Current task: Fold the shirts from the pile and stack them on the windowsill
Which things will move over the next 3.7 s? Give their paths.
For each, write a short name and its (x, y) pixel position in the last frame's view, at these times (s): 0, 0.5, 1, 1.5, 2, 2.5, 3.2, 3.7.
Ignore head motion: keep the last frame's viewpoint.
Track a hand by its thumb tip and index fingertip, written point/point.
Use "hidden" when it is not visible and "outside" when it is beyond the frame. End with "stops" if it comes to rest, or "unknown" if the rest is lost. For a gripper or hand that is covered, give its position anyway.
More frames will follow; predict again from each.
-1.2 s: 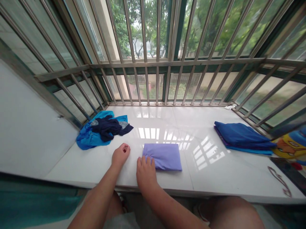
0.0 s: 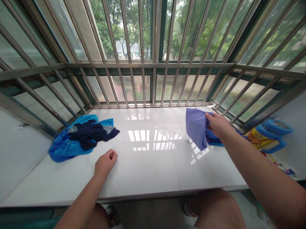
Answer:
lavender shirt: (193, 135) (219, 121) (221, 127) stops
navy T-shirt with patterned shoulders: (92, 133) (92, 133) (92, 133) (92, 133) (92, 133) (142, 167) (123, 181) (144, 117)
left hand: (115, 154)/(114, 158) (115, 154)/(114, 159) (114, 154)/(114, 158) (115, 154)/(115, 157) (91, 138)/(83, 133) (142, 189)/(146, 179) (51, 165)/(70, 147) (58, 125)/(71, 120)

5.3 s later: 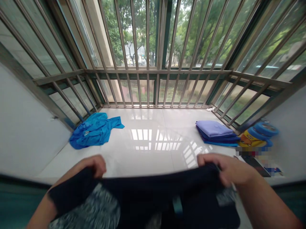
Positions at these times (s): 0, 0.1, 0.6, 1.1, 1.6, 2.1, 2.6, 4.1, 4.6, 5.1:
navy T-shirt with patterned shoulders: (151, 200) (146, 177) (153, 149) (153, 151) (153, 151) (153, 151) (152, 151) (155, 154) stops
left hand: (107, 158)/(106, 159) (117, 136)/(117, 136) (140, 153)/(140, 145) (137, 170)/(138, 158) (137, 171)/(138, 160) (130, 132)/(125, 135) (137, 128)/(137, 127) (128, 138)/(125, 133) stops
right hand: (205, 163)/(192, 158) (186, 132)/(184, 134) (162, 155)/(163, 146) (166, 168)/(165, 157) (166, 168)/(165, 157) (168, 152)/(169, 147) (170, 152)/(169, 148) (172, 129)/(175, 129) (162, 139)/(160, 133) (159, 141)/(160, 133)

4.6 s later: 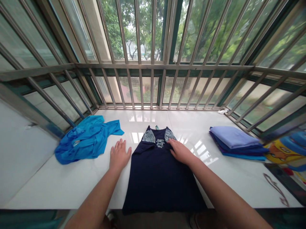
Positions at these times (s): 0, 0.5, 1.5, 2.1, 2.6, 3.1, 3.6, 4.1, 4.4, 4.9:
left hand: (129, 147)/(125, 141) (129, 147)/(125, 141) (130, 151)/(135, 150) (131, 147)/(130, 144) (132, 147)/(130, 145) (134, 137)/(133, 140) (149, 129)/(147, 130) (151, 132)/(148, 131) (146, 129)/(146, 127) (148, 136)/(148, 136)
right hand: (171, 149)/(167, 141) (167, 152)/(168, 142) (150, 148)/(149, 145) (169, 150)/(166, 144) (188, 152)/(183, 149) (174, 136)/(175, 136) (166, 130)/(168, 130) (169, 131)/(169, 131) (167, 130)/(168, 129) (165, 129)/(166, 128)

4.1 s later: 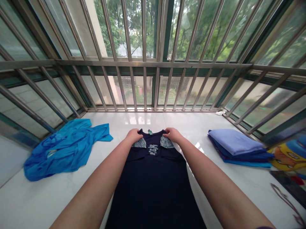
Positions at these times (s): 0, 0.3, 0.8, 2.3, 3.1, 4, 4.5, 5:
navy T-shirt with patterned shoulders: (154, 178) (152, 178) (150, 177) (152, 191) (152, 190) (153, 188) stops
left hand: (144, 136)/(141, 135) (138, 133)/(138, 131) (140, 141)/(140, 141) (121, 174)/(132, 170) (127, 149)/(129, 147) (137, 159)/(135, 147) unknown
right hand: (163, 135)/(164, 135) (162, 134)/(163, 133) (160, 133)/(161, 132) (177, 166)/(170, 165) (172, 154)/(171, 151) (160, 154)/(161, 143) unknown

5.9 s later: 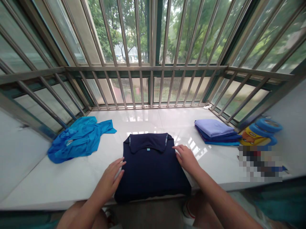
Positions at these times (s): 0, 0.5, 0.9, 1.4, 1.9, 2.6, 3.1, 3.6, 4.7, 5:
navy T-shirt with patterned shoulders: (151, 165) (152, 164) (152, 165) (151, 165) (157, 163) (153, 156) (155, 160) (154, 156) (156, 152) (155, 156)
left hand: (122, 172)/(125, 164) (129, 200)/(134, 179) (130, 199)/(134, 178) (128, 147)/(128, 144) (135, 137)/(138, 137) (119, 172)/(122, 159) (115, 195)/(127, 184) (122, 180)/(123, 179) (119, 150)/(124, 149) (121, 146)/(121, 148)
right hand: (177, 152)/(171, 148) (168, 150)/(162, 146) (168, 147)/(164, 146) (167, 136)/(167, 134) (160, 128)/(158, 128) (165, 173)/(158, 163) (196, 192)/(183, 181) (189, 163)/(190, 166) (178, 174)/(175, 172) (169, 180)/(171, 183)

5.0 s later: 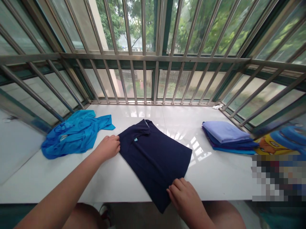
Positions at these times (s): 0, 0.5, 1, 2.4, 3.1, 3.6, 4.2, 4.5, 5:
navy T-shirt with patterned shoulders: (156, 158) (152, 162) (151, 164) (149, 167) (148, 160) (148, 160) (148, 160) (148, 155) (149, 160)
left hand: (119, 145)/(119, 147) (116, 158)/(113, 162) (140, 126)/(142, 124) (137, 129)/(140, 129) (139, 118)/(142, 117) (128, 121)/(127, 119) (135, 126)/(132, 122) (131, 126)/(129, 123) (125, 151)/(129, 150)
right hand: (170, 189)/(171, 193) (180, 179)/(181, 184) (183, 142)/(185, 142) (180, 158)/(178, 159) (176, 149)/(178, 155) (163, 123)/(163, 123) (161, 124)/(161, 123) (164, 123)/(162, 120) (176, 149)/(167, 145)

